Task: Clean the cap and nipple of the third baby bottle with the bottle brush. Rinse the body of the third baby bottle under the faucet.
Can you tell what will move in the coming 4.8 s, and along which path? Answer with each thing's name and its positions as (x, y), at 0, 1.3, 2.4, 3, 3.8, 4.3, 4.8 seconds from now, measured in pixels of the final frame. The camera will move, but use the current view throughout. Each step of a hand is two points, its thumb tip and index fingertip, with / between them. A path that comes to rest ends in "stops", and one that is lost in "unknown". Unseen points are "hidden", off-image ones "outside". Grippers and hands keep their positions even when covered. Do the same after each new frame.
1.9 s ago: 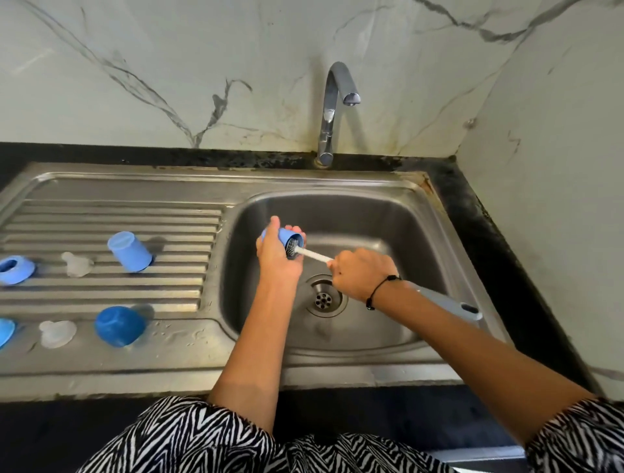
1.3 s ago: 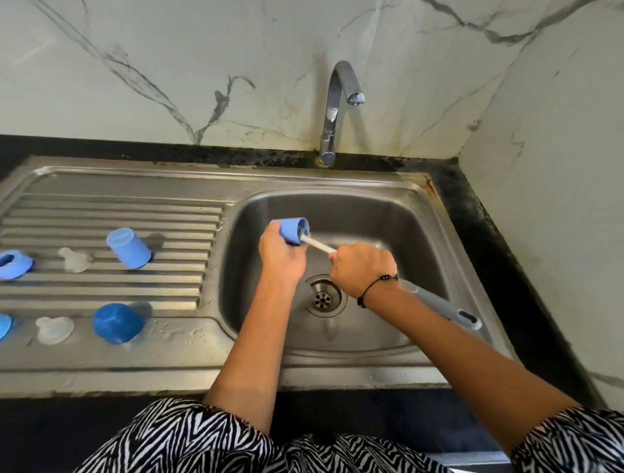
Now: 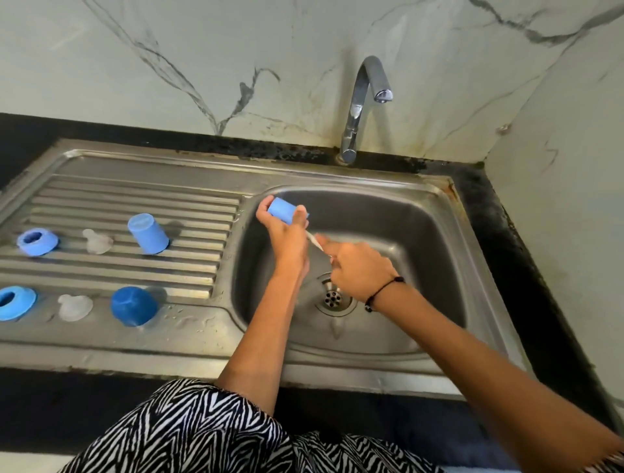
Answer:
light blue bottle cap: (284, 211) (297, 219) (283, 244) (313, 255) (321, 261) (330, 264) (330, 264)
white and grey bottle brush: (321, 246) (342, 244) (365, 267) (357, 264) (359, 251) (482, 249) (527, 260)
left hand: (301, 208)/(277, 198) (302, 209)/(293, 209) (282, 225)/(285, 237) (319, 261)/(308, 251) (318, 252)/(310, 241) (421, 246)/(418, 243) (496, 263)/(491, 262)
right hand: (335, 257)/(311, 227) (351, 245)/(329, 229) (379, 270)/(358, 266) (367, 267)/(359, 274) (370, 255)/(363, 257) (498, 266)/(493, 240) (517, 302)/(517, 305)

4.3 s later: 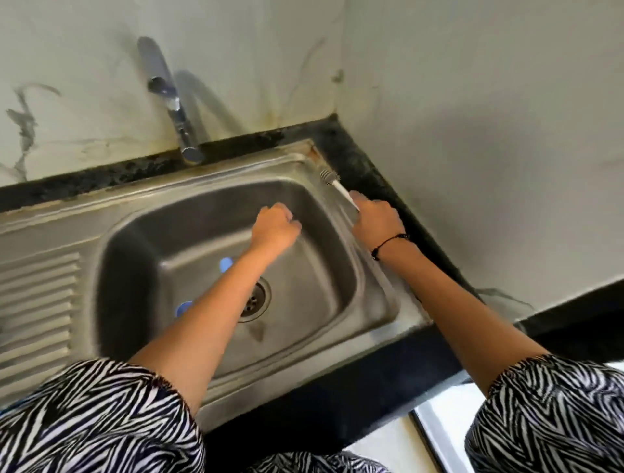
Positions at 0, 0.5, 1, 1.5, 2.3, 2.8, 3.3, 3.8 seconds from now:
white and grey bottle brush: (351, 201) (394, 195) (415, 222) (397, 203) stops
clear baby bottle body: (218, 320) (218, 320) (218, 320) (218, 320) (218, 320) (200, 327) (227, 242) (200, 169)
chrome faucet lever: (188, 143) (188, 143) (188, 143) (188, 143) (168, 155) stops
left hand: (291, 223)/(291, 220) (360, 212)/(359, 211) (331, 215)/(333, 212) (185, 210)/(198, 200) (184, 233)/(193, 228) (217, 295)/(220, 277) (211, 221)/(222, 222) (194, 154)/(193, 154)
right hand: (362, 215)/(353, 191) (392, 238)/(392, 240) (382, 203)/(380, 202) (223, 196)/(222, 184) (193, 187)/(163, 153) (231, 227)/(212, 231) (216, 197)/(200, 199) (185, 155)/(197, 161)

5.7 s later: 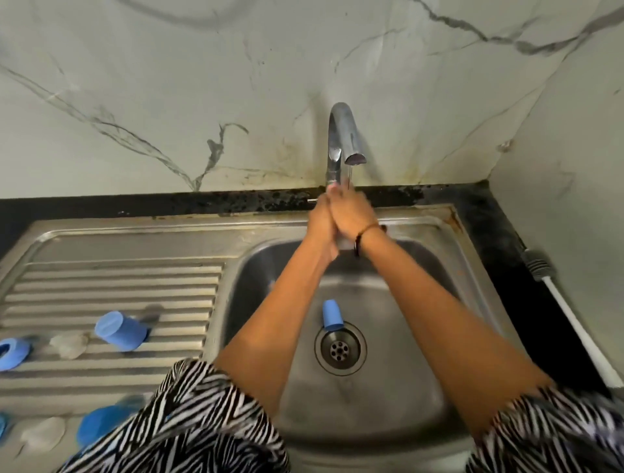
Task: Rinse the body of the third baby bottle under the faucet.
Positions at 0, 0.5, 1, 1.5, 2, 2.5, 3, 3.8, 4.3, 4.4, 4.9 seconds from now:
clear baby bottle body: (337, 210) (351, 225) (350, 227) (348, 217) (346, 217) (334, 207) (336, 205) (334, 212) (326, 217) (335, 225) (346, 230)
left hand: (328, 196)/(347, 198) (339, 194)/(356, 200) (333, 195)/(350, 202) (327, 204)/(343, 202) (324, 196)/(350, 207) (330, 196)/(352, 195) (333, 189)/(346, 194) (330, 198)/(342, 206) (319, 211)/(334, 214) (324, 209)/(343, 213) (329, 206)/(350, 212)
right hand: (332, 184)/(329, 195) (346, 186)/(340, 198) (329, 172)/(324, 193) (339, 172)/(335, 186) (332, 179)/(333, 197) (331, 198)/(340, 186) (319, 207)/(335, 189) (326, 200)/(334, 190) (323, 213)/(331, 194) (324, 195)/(338, 184) (344, 206)/(345, 192)

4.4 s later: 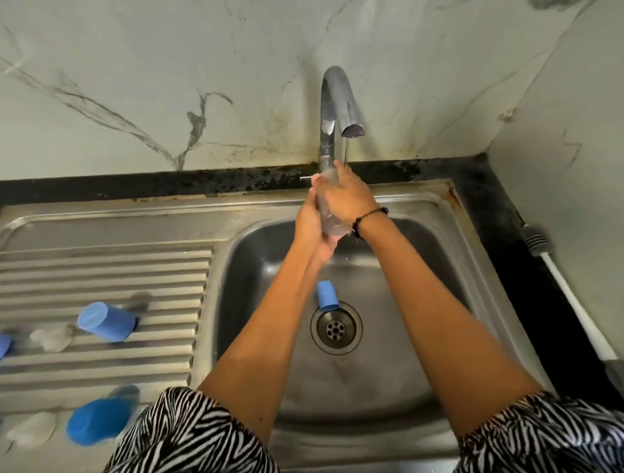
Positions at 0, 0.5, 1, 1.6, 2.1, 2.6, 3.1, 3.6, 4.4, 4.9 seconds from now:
clear baby bottle body: (331, 205) (340, 209) (337, 216) (329, 206) (325, 215) (318, 207) (342, 210) (340, 198) (336, 224) (338, 220)
left hand: (318, 187)/(338, 191) (323, 184)/(346, 190) (317, 189)/(323, 196) (313, 193)/(312, 196) (316, 212)/(332, 217) (303, 209)/(335, 222) (307, 233)/(313, 232) (309, 231)/(315, 225) (306, 232)/(309, 224) (306, 229)/(310, 224)
right hand: (317, 172)/(332, 160) (339, 183)/(340, 169) (317, 185)/(329, 198) (320, 170)/(320, 177) (315, 182)/(320, 178) (300, 196)/(304, 176) (324, 210)/(334, 187) (321, 193)/(337, 172) (322, 203)/(336, 190) (324, 206)/(338, 191)

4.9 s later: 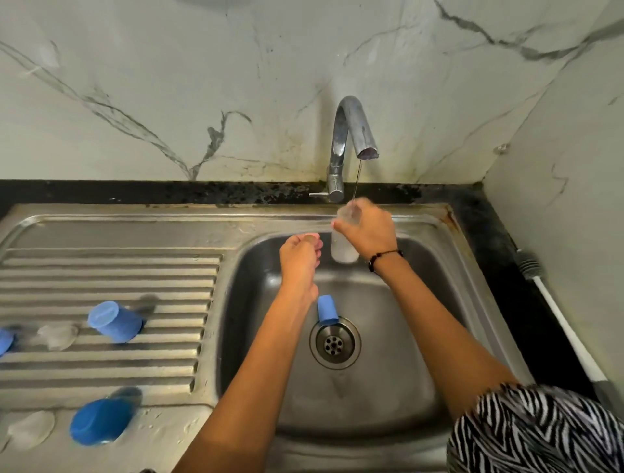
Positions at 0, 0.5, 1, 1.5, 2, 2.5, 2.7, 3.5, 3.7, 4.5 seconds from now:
clear baby bottle body: (345, 235) (333, 234) (334, 219) (331, 224) (326, 226) (344, 227) (344, 242) (343, 219) (345, 223) (366, 214)
left hand: (315, 242)/(320, 237) (337, 248)/(326, 223) (340, 227)/(320, 197) (312, 203)/(314, 222) (304, 215)/(313, 229) (313, 236)/(329, 248) (309, 244)/(314, 242) (316, 236)/(321, 232) (313, 236)/(318, 232) (371, 213)/(368, 192)
right hand: (333, 221)/(346, 208) (333, 217)/(342, 217) (351, 203)/(339, 230) (345, 198)/(349, 228) (340, 225)/(334, 206) (340, 211)/(350, 195) (339, 226)/(347, 207) (341, 218)/(352, 200) (342, 226)/(350, 204) (354, 246)/(351, 238)

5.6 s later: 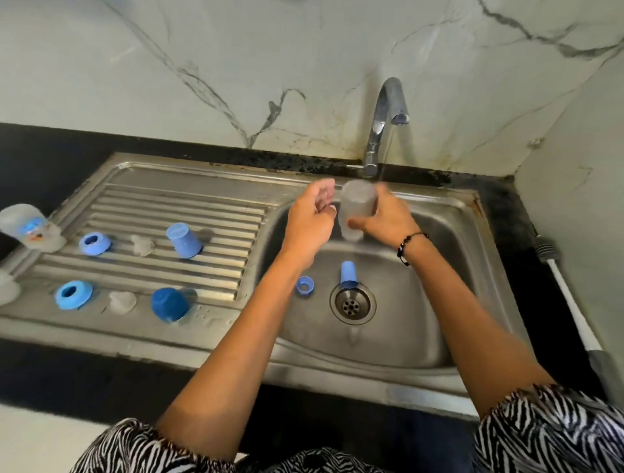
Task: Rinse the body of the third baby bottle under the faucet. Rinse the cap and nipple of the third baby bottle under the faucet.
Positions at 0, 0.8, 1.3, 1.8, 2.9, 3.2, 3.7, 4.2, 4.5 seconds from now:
clear baby bottle body: (356, 208) (108, 164) (79, 191) (69, 188) (75, 192) (75, 192) (75, 192) hidden hidden
blue bottle ring with nipple: (304, 286) (304, 286) (304, 286) (304, 286) (304, 286) (304, 286) (319, 271) (336, 255) (346, 245)
left hand: (329, 210)/(334, 182) (62, 180)/(85, 170) (19, 189)/(38, 185) (29, 191)/(46, 185) outside (130, 206)/(147, 190) (306, 270)/(318, 262) (311, 284)/(308, 274) (352, 237)/(347, 246)
right hand: (345, 217)/(363, 185) (89, 178)/(103, 136) (58, 202)/(74, 166) (49, 200)/(61, 163) (48, 191)/(58, 151) (171, 228)/(170, 194) (356, 278)/(350, 253) (345, 279)/(340, 269) (342, 260)/(349, 241)

